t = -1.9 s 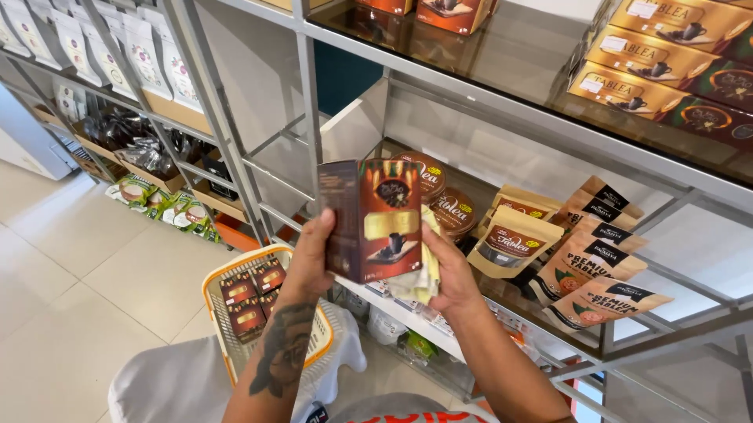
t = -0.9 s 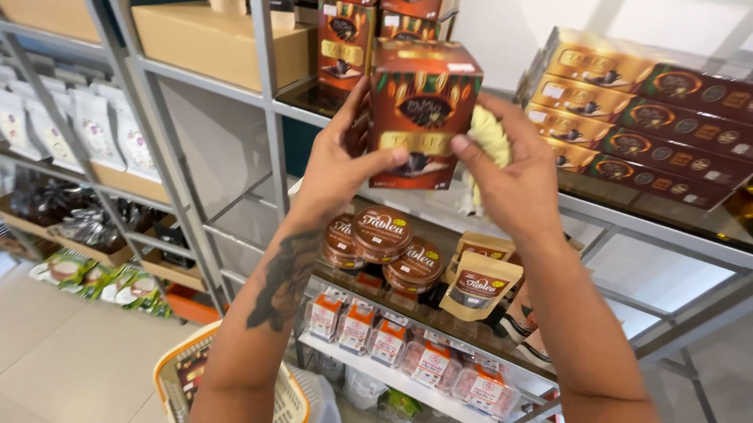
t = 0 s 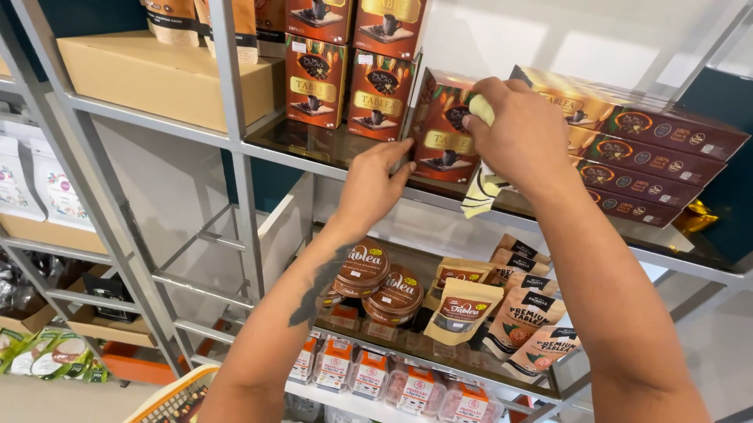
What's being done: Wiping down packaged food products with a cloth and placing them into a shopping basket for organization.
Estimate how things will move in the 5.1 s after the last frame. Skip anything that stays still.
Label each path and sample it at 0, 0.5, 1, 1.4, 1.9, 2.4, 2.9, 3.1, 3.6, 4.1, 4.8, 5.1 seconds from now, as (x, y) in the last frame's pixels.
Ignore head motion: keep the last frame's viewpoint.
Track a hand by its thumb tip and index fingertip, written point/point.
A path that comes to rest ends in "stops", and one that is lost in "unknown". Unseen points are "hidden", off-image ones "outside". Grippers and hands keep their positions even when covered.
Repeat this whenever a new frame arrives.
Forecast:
yellow patterned cloth: (482, 176) (450, 163) (449, 150) (456, 150) (453, 157) (457, 146) (460, 149) (457, 154) (460, 153) (420, 179) outside outside
red-brown Tablea box: (448, 129) (417, 115) (426, 104) (430, 105) (431, 110) (435, 107) (437, 103) (434, 105) (437, 104) (442, 109) stops
left hand: (413, 165)/(411, 138) (390, 162)/(393, 143) (398, 162)/(398, 144) (400, 164)/(399, 146) (407, 166)/(402, 144) (406, 153)/(408, 103) (415, 153)/(411, 102) (413, 153)/(410, 103) (417, 150)/(411, 103) (385, 157)/(385, 133) (135, 416)/(167, 393) outside
right hand: (467, 123)/(479, 92) (430, 105)/(451, 81) (436, 92)/(448, 70) (448, 91)/(448, 63) (446, 89)/(443, 75) (451, 101)/(458, 60) (451, 95)/(457, 70) (453, 93)/(454, 70) (452, 92)/(455, 65) (401, 159)/(411, 132) outside/(129, 403) outside

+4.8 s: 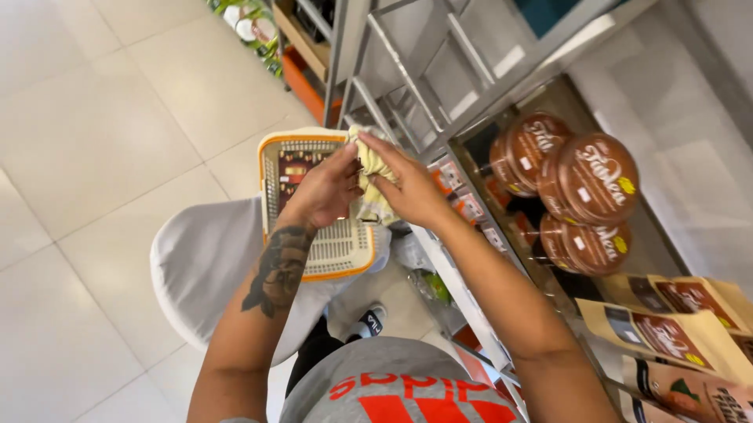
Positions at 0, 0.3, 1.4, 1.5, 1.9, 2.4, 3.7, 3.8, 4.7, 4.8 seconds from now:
yellow patterned cloth: (372, 182) (352, 204) (377, 212) (377, 207) (430, 170) (516, 211) outside outside outside outside
red-brown Tablea box: hidden (331, 193) (347, 199) (352, 197) (388, 178) (472, 158) hidden hidden hidden hidden
left hand: (347, 145)/(371, 143) (331, 215)/(325, 195) (335, 217)/(329, 183) (348, 218)/(337, 179) (378, 208)/(356, 137) (489, 117)/(455, 42) unknown
right hand: (373, 180)/(360, 134) (352, 203)/(347, 177) (379, 205)/(384, 191) (375, 203)/(380, 185) (433, 160)/(429, 140) (521, 169)/(505, 149) unknown

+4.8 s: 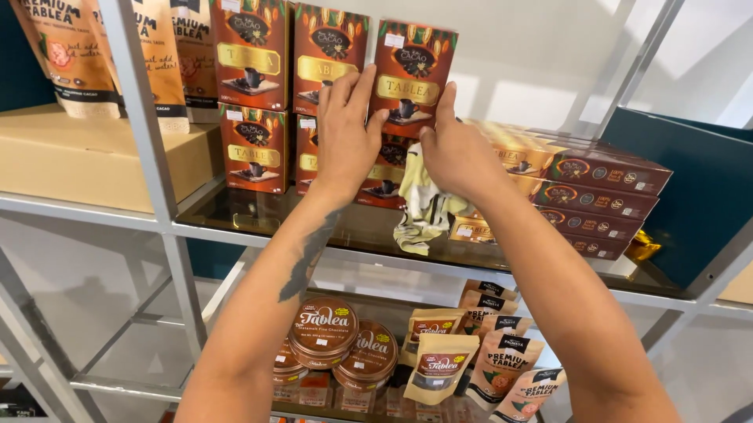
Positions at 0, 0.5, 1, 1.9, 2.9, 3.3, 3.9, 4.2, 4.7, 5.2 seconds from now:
yellow patterned cloth: (424, 202) (412, 204) (398, 199) (444, 153) (434, 159) (431, 168) (402, 261) (396, 250) (394, 242) (392, 237)
red-brown Tablea box: (412, 80) (395, 79) (402, 84) (399, 84) (400, 86) (400, 84) (400, 91) stops
left hand: (383, 112)/(368, 67) (375, 120)/(373, 78) (365, 134)/(353, 85) (404, 185)/(422, 162) (389, 181)/(406, 159) (362, 148)/(371, 119) (358, 201)/(365, 175) (361, 200)/(366, 173) stops
right hand: (426, 132)/(460, 86) (414, 138)/(452, 88) (418, 136)/(436, 110) (431, 82)/(435, 26) (423, 86)/(438, 29) (418, 93)/(433, 32) (400, 214)/(390, 176) (392, 206)/(386, 173) (390, 195)/(386, 175) (385, 187)/(385, 173)

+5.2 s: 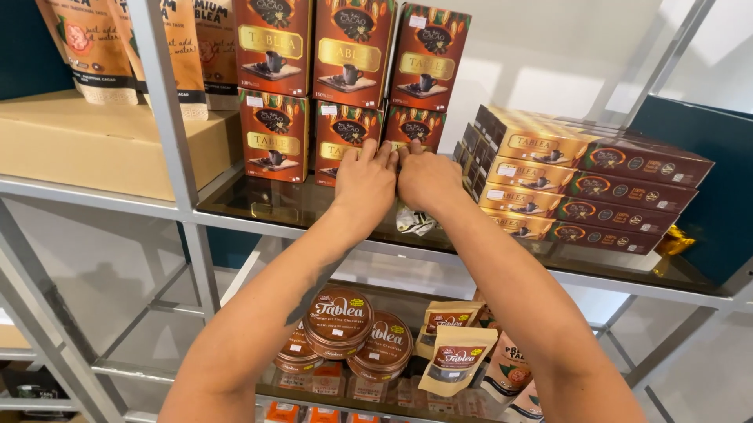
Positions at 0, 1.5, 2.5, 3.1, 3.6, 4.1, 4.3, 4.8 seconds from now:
yellow patterned cloth: (413, 220) (208, 280) outside outside outside outside outside outside
left hand: (385, 178)/(388, 153) (169, 344)/(184, 309) outside outside outside outside outside outside
right hand: (407, 167)/(406, 153) (221, 328)/(188, 303) outside outside outside outside outside outside

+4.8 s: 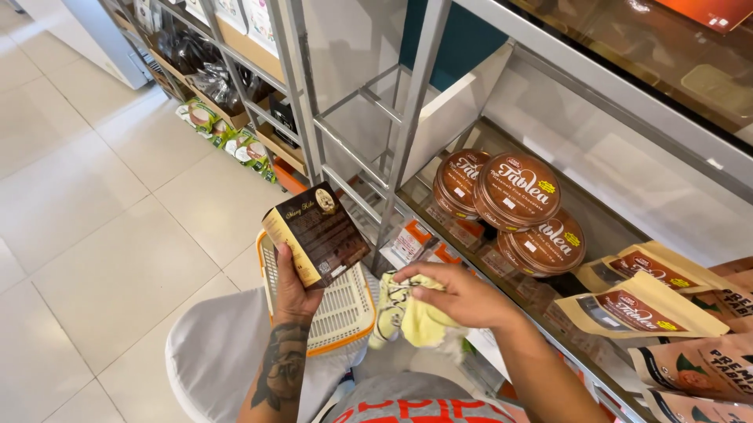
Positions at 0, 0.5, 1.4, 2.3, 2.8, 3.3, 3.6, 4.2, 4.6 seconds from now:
yellow patterned cloth: (414, 313) (382, 222) (427, 276) (532, 265) outside outside outside outside outside
red-brown Tablea box: (315, 235) (354, 264) (375, 249) (511, 201) outside outside outside outside outside
left hand: (283, 246)/(302, 230) (324, 259)/(346, 243) (327, 242)/(362, 236) (469, 263)/(452, 159) (740, 192)/outside outside outside outside outside
right hand: (413, 289)/(398, 276) (378, 248)/(373, 217) (412, 255)/(411, 216) (526, 251)/(540, 193) outside outside outside outside outside

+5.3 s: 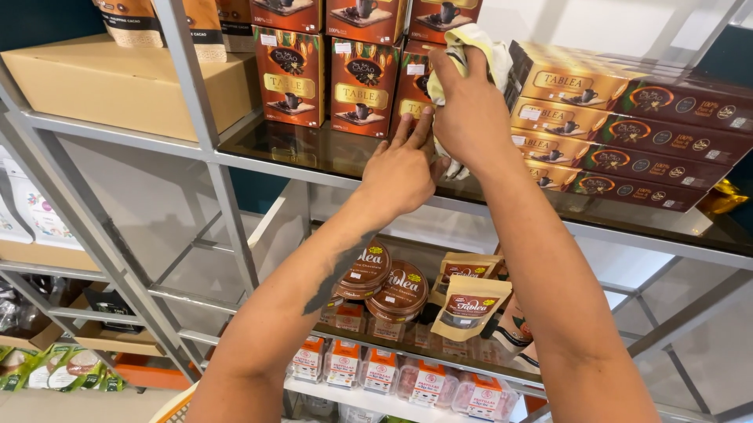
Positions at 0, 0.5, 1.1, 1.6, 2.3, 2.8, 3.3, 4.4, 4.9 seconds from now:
yellow patterned cloth: (468, 82) (468, 78) (430, 131) (170, 377) outside outside outside (338, 347) (421, 290)
red-brown Tablea box: outside outside outside outside outside outside outside (230, 327) (336, 272)
left hand: (444, 161)/(431, 133) (445, 162)/(428, 143) (402, 182)/(406, 145) (131, 356)/(158, 326) outside outside outside (185, 338)/(139, 322) (314, 311)/(231, 202)
right hand: (445, 112)/(436, 51) (443, 106)/(436, 48) (411, 136)/(429, 88) (187, 397)/(149, 358) outside outside/(209, 422) outside (336, 349)/(312, 319) (390, 327)/(393, 263)

